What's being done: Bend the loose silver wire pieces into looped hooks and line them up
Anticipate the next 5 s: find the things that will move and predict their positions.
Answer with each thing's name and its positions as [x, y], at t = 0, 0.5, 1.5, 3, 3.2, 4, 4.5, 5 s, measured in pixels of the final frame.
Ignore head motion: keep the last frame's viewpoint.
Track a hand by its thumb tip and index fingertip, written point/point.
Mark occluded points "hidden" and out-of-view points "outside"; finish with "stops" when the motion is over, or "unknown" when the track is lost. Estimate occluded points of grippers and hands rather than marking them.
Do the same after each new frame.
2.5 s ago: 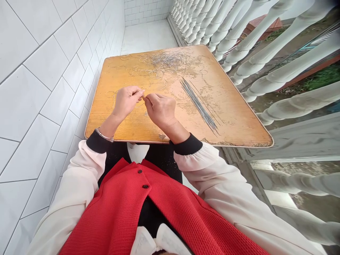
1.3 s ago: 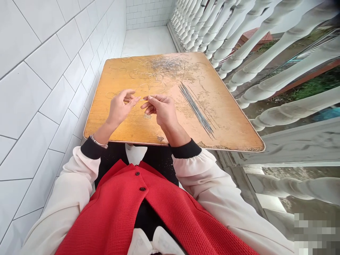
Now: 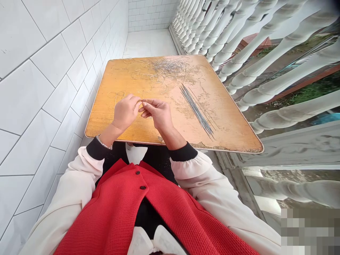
thin silver wire piece: [141, 102] [142, 99] [137, 99] [138, 86] [138, 92] [141, 103] [139, 104] [143, 102]
left hand: [139, 102]/[141, 105] [141, 95]/[139, 100] [138, 88]/[135, 94] [132, 73]/[130, 86] [133, 89]/[134, 90] [136, 96]/[135, 101] [136, 96]/[135, 103] [130, 87]/[130, 87]
right hand: [139, 101]/[140, 104] [139, 100]/[141, 108] [134, 105]/[135, 108] [135, 91]/[141, 94] [136, 92]/[140, 94] [138, 96]/[142, 97] [136, 97]/[140, 98] [139, 95]/[142, 96]

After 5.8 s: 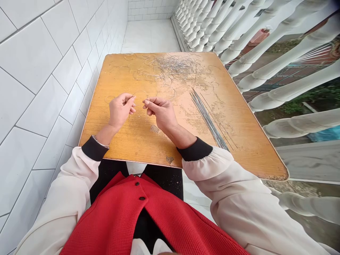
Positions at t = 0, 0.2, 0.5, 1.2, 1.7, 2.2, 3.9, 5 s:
thin silver wire piece: [144, 108] [144, 107] [144, 109] [144, 110] [136, 106] [140, 106] stops
left hand: [134, 98]/[134, 101] [133, 97]/[133, 101] [135, 94]/[135, 102] [134, 95]/[133, 105] [113, 83]/[114, 91] [114, 87]/[116, 90] [123, 91]/[123, 87] [141, 93]/[144, 86]
right hand: [142, 101]/[145, 106] [142, 103]/[144, 107] [141, 103]/[145, 108] [142, 104]/[147, 109] [141, 103]/[145, 102] [149, 103]/[147, 100] unknown

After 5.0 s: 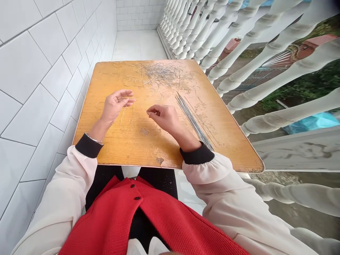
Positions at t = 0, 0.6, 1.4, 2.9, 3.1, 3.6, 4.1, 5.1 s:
left hand: [129, 99]/[132, 92] [137, 103]/[137, 105] [138, 100]/[139, 102] [140, 106]/[141, 107] [139, 104]/[140, 105] [143, 106]/[145, 108] [141, 100]/[141, 105] [143, 103]/[142, 107]
right hand: [148, 114]/[145, 115] [144, 106]/[147, 112] [141, 108]/[140, 110] [149, 104]/[149, 107] [147, 106]/[147, 107] [148, 102]/[149, 105] [149, 101]/[149, 107] [146, 102]/[147, 108]

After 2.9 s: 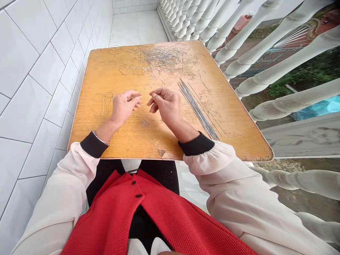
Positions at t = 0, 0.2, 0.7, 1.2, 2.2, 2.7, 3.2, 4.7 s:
left hand: [139, 96]/[140, 97] [138, 94]/[139, 95] [142, 96]/[144, 98] [139, 89]/[140, 96] [141, 93]/[141, 97] [138, 93]/[139, 95] [141, 94]/[141, 97] [141, 98]/[143, 100]
right hand: [149, 94]/[149, 97] [146, 95]/[146, 97] [147, 91]/[149, 95] [148, 90]/[148, 96] [145, 91]/[146, 98] [145, 91]/[144, 99] [141, 96]/[142, 102] [144, 106]/[143, 110]

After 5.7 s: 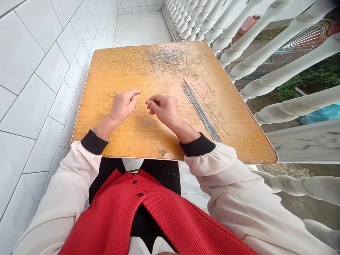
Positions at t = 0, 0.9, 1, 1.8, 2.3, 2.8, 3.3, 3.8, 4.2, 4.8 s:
thin silver wire piece: [144, 97] [144, 99] [144, 98] [145, 99] [146, 100] [140, 96] [139, 97] [135, 97] stops
left hand: [138, 95]/[141, 96] [143, 91]/[141, 97] [143, 93]/[142, 96] [145, 96]/[144, 101] [146, 98]/[146, 98] [141, 86]/[138, 91] [141, 87]/[137, 92] [136, 82]/[134, 88] stops
right hand: [145, 102]/[147, 107] [142, 97]/[143, 105] [142, 98]/[143, 105] [148, 101]/[145, 107] [143, 102]/[142, 110] [137, 101]/[138, 109] [133, 105]/[136, 112] [132, 106]/[136, 112] [129, 112]/[134, 114] [132, 115]/[132, 111]

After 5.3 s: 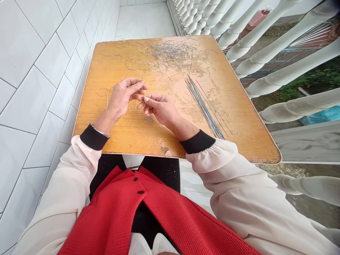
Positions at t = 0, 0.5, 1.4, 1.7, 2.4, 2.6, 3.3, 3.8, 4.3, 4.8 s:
thin silver wire piece: [143, 91] [143, 91] [152, 88] [152, 91] [149, 93] [154, 88] [162, 80] [165, 79] [161, 84] [166, 79]
left hand: [144, 81]/[143, 85] [144, 82]/[141, 86] [148, 90]/[146, 90] [148, 96]/[148, 94] [148, 96]/[147, 102] [146, 91]/[147, 87] [149, 105]/[152, 106] [149, 110]/[155, 108] [151, 109]/[158, 106] [154, 112]/[157, 107]
right hand: [139, 95]/[140, 103] [140, 95]/[144, 105] [151, 84]/[154, 94] [151, 84]/[154, 94] [146, 89]/[152, 96] [151, 84]/[157, 93] [162, 73]/[167, 84] [160, 77]/[168, 84] [156, 80]/[165, 88] [162, 76]/[170, 85]

